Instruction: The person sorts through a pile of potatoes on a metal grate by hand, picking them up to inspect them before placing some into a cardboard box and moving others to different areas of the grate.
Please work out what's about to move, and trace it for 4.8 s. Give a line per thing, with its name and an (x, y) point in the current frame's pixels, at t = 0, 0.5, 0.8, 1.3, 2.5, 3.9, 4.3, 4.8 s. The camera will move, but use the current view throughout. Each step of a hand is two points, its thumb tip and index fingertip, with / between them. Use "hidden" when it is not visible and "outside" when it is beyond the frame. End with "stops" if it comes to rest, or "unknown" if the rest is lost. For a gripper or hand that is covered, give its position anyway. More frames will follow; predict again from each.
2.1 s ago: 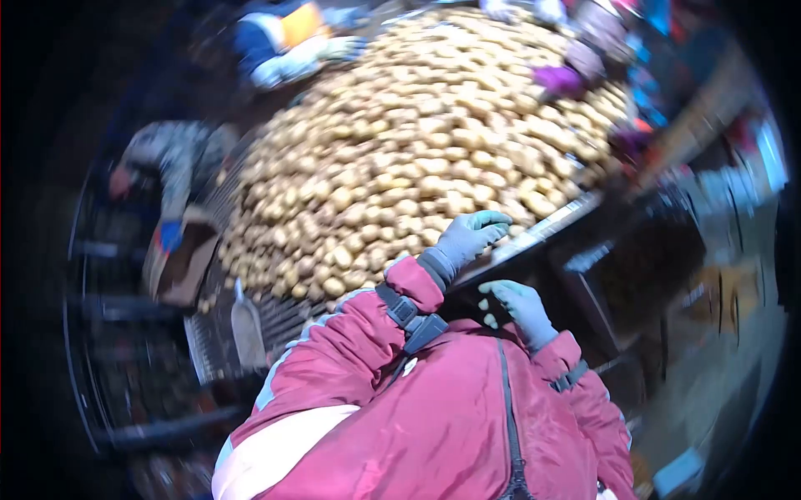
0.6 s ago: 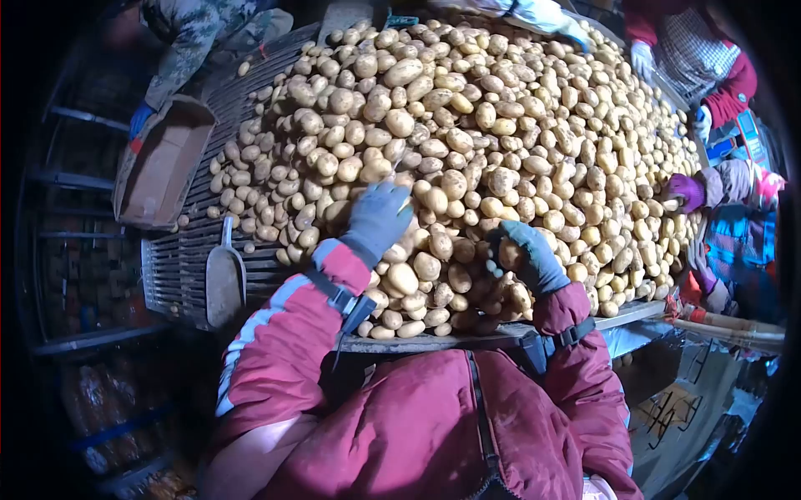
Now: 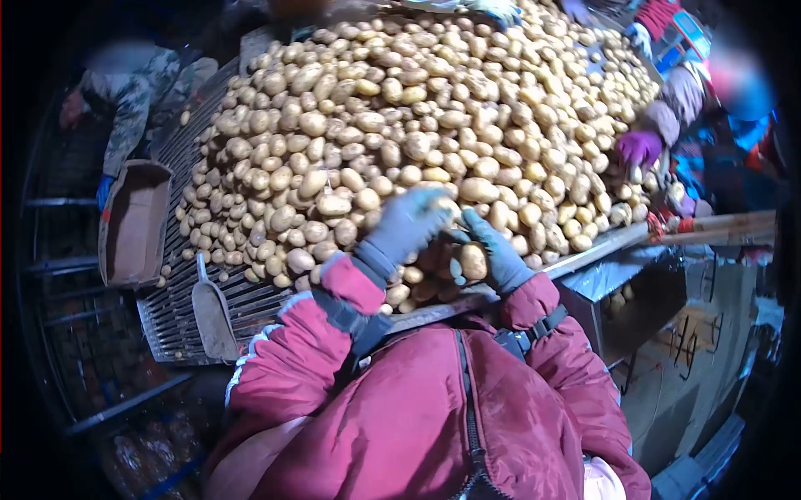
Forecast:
oval tan potato: (473, 261) (632, 317) hidden hidden hidden hidden hidden hidden
pale yellow potato: (444, 210) (641, 292) hidden hidden hidden hidden hidden hidden
pale yellow potato: hidden hidden hidden (335, 212) (440, 275) hidden hidden hidden
oval tan potato: hidden hidden hidden (454, 279) (464, 298) hidden hidden hidden
oval yellow potato: hidden hidden hidden hidden hidden (288, 238) (314, 236) (354, 233)
oblong yellow potato: hidden hidden hidden hidden hidden hidden (249, 184) (275, 177)
left hand: (441, 212)/(441, 192) (477, 207)/(472, 182) (498, 216)/(492, 200) (345, 221)/(339, 201) (441, 289)/(437, 263) (285, 236)/(288, 229) (247, 197)/(257, 195) (283, 187)/(282, 171)
right hand: (474, 216)/(452, 223) (653, 292)/(650, 281) (595, 277)/(582, 265) (443, 264)/(441, 265) (453, 258)/(439, 270) (305, 230)/(301, 209) (317, 236)/(322, 217) (335, 214)/(336, 215)

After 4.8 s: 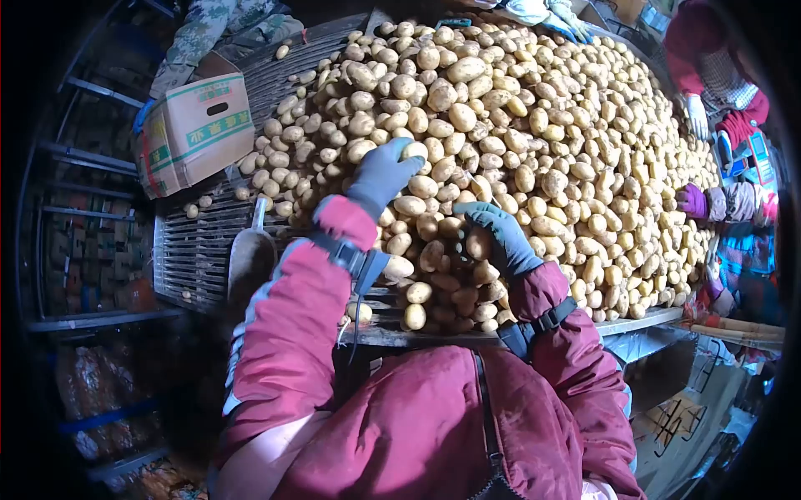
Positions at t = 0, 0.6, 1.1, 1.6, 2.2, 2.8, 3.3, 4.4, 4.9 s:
oval yellow potato: (478, 242) (541, 306) (578, 330) (653, 390) hidden hidden hidden hidden hidden
oblong yellow potato: (414, 154) (529, 284) (584, 308) (668, 392) hidden hidden hidden hidden hidden
pale yellow potato: hidden (409, 203) (591, 297) (665, 373) hidden hidden hidden hidden hidden
round pale potato: hidden hidden hidden hidden (480, 119) (380, 225) (401, 202) (659, 385) hidden
large oblong potato: (466, 70) (466, 70) (466, 70) (466, 70) (466, 70) (457, 71) (506, 138) (658, 392) hidden
left hand: (422, 169)/(421, 151) (412, 217)/(403, 199) (589, 315)/(577, 305) (605, 344)/(602, 328) (484, 130)/(475, 112) (368, 200)/(386, 209) (382, 182)/(411, 184) (611, 357)/(615, 346) (612, 354)/(607, 342)
right hand: (467, 218)/(462, 218) (537, 274)/(520, 270) (612, 302)/(583, 290) (683, 374)/(667, 356) (641, 274)/(632, 265) (460, 80)/(451, 54) (491, 151)/(487, 133) (669, 397)/(670, 384) (679, 403)/(680, 394)

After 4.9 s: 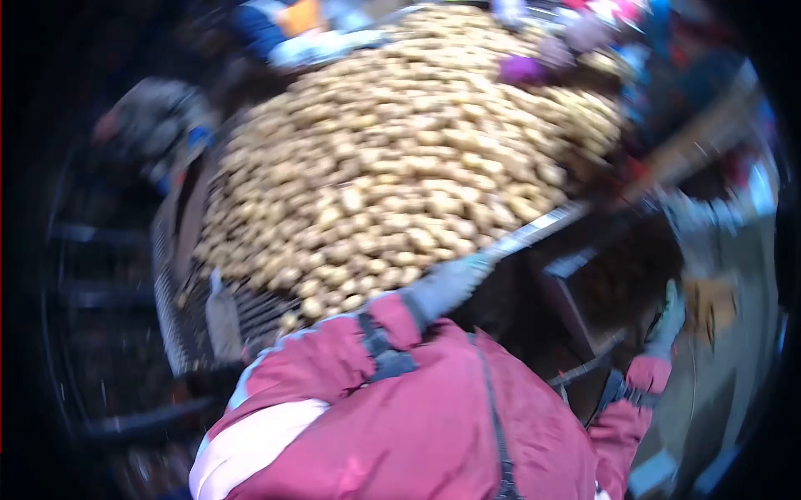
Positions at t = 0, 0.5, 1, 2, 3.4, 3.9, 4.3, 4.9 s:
oval yellow potato: hidden (261, 230) (272, 236) (280, 225) hidden hidden hidden hidden
oval tan potato: hidden hidden (274, 175) (306, 243) hidden hidden hidden hidden
long pale potato: hidden (352, 199) (352, 199) (352, 199) (352, 199) (352, 199) (352, 199) (316, 226)
left hand: (486, 268)/(490, 260) (270, 224)/(266, 217) (274, 234)/(275, 230) (283, 227)/(287, 213) (321, 238)/(323, 231) (280, 273)/(280, 273) (271, 237)/(262, 220) (271, 245)/(269, 225)
right hand: (669, 287)/(666, 276) (372, 233)/(369, 235) (269, 184)/(272, 168) (295, 228)/(298, 223) (495, 203)/(486, 196) (297, 225)/(300, 224) (301, 258)/(296, 248) (294, 233)/(302, 225)

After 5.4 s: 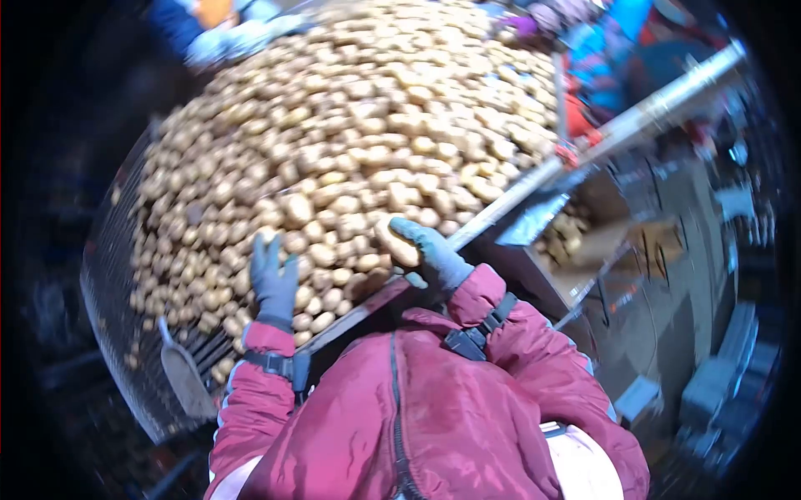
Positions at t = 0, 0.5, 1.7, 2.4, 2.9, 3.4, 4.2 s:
long pale potato: (397, 242) (546, 269) (660, 273) hidden hidden hidden hidden
left hand: (287, 259)/(277, 241) (282, 253)/(273, 232) (272, 251)/(263, 229) (279, 252)/(270, 233) (291, 252)/(278, 233) stops
right hand: (397, 225)/(387, 241) (563, 266)/(547, 264) (658, 280)/(651, 275) (583, 287)/(575, 284) (532, 319)/(521, 313) (513, 353)/(505, 344) (502, 361)/(493, 351)

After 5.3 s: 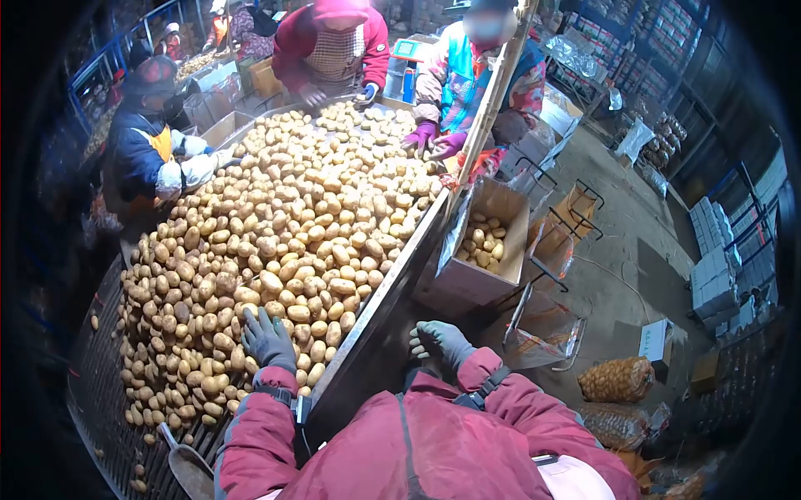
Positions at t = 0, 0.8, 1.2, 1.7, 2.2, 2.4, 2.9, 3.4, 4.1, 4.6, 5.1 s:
small round potato: hidden hidden hidden hidden (278, 263) (279, 231) hidden hidden hidden hidden hidden
dirt-speckled oval potato: hidden hidden hidden hidden hidden hidden hidden hidden (275, 204) (308, 228) (330, 259)
left hand: (276, 321)/(260, 311) (275, 323)/(260, 310) (270, 339)/(256, 324) (265, 306)/(252, 295) (287, 255)/(259, 257) (293, 245)/(270, 241) (333, 184)/(312, 173) (259, 182)/(253, 174) (281, 209)/(272, 199) (315, 225)/(297, 218) (342, 264)/(324, 250)
right hand: (420, 326)/(413, 332) (370, 275)/(362, 282) (351, 248)/(345, 258) (330, 260)/(325, 268) (346, 230)/(335, 233) (338, 227)/(327, 231) (354, 197)/(349, 211) (354, 200)/(353, 213) (352, 197)/(352, 207) (327, 215)/(321, 235) (331, 268)/(318, 249)

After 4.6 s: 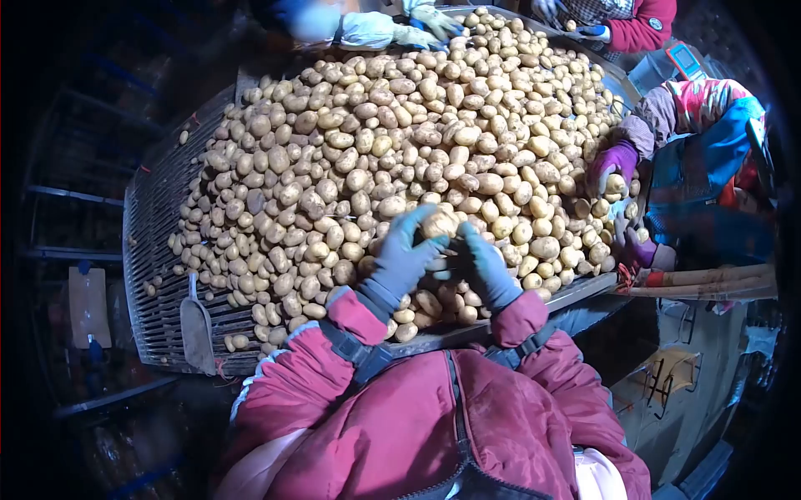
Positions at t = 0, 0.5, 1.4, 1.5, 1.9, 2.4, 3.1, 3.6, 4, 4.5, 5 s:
dirt-speckled oval potato: (438, 226) (439, 269) (472, 295) (471, 298) (473, 299) (509, 292) (550, 295) (535, 259) (551, 300) (576, 378) hidden
pale yellow potato: hidden hidden (392, 206) (407, 207) (396, 240) hidden hidden hidden hidden hidden hidden
large oval potato: hidden hidden (545, 247) (545, 247) (545, 247) (545, 247) (545, 247) (531, 229) (549, 270) (595, 360) hidden
left hand: (444, 240)/(432, 208) (448, 279)/(443, 247) (394, 211)/(391, 200) (412, 207)/(410, 194) (404, 241)/(402, 226) (447, 169)/(439, 152) (452, 271)/(455, 231) (461, 249)/(460, 210) (457, 245)/(459, 212) (454, 244)/(457, 209) (406, 270)/(409, 241)
right hand: (473, 223)/(451, 233) (429, 288)/(434, 250) (475, 269)/(457, 274) (472, 272)/(454, 275) (477, 269)/(462, 263) (522, 262)/(498, 274) (557, 272)/(553, 261) (533, 226)/(531, 228) (562, 272)/(555, 261) (594, 361)/(589, 358) (589, 278)/(595, 270)

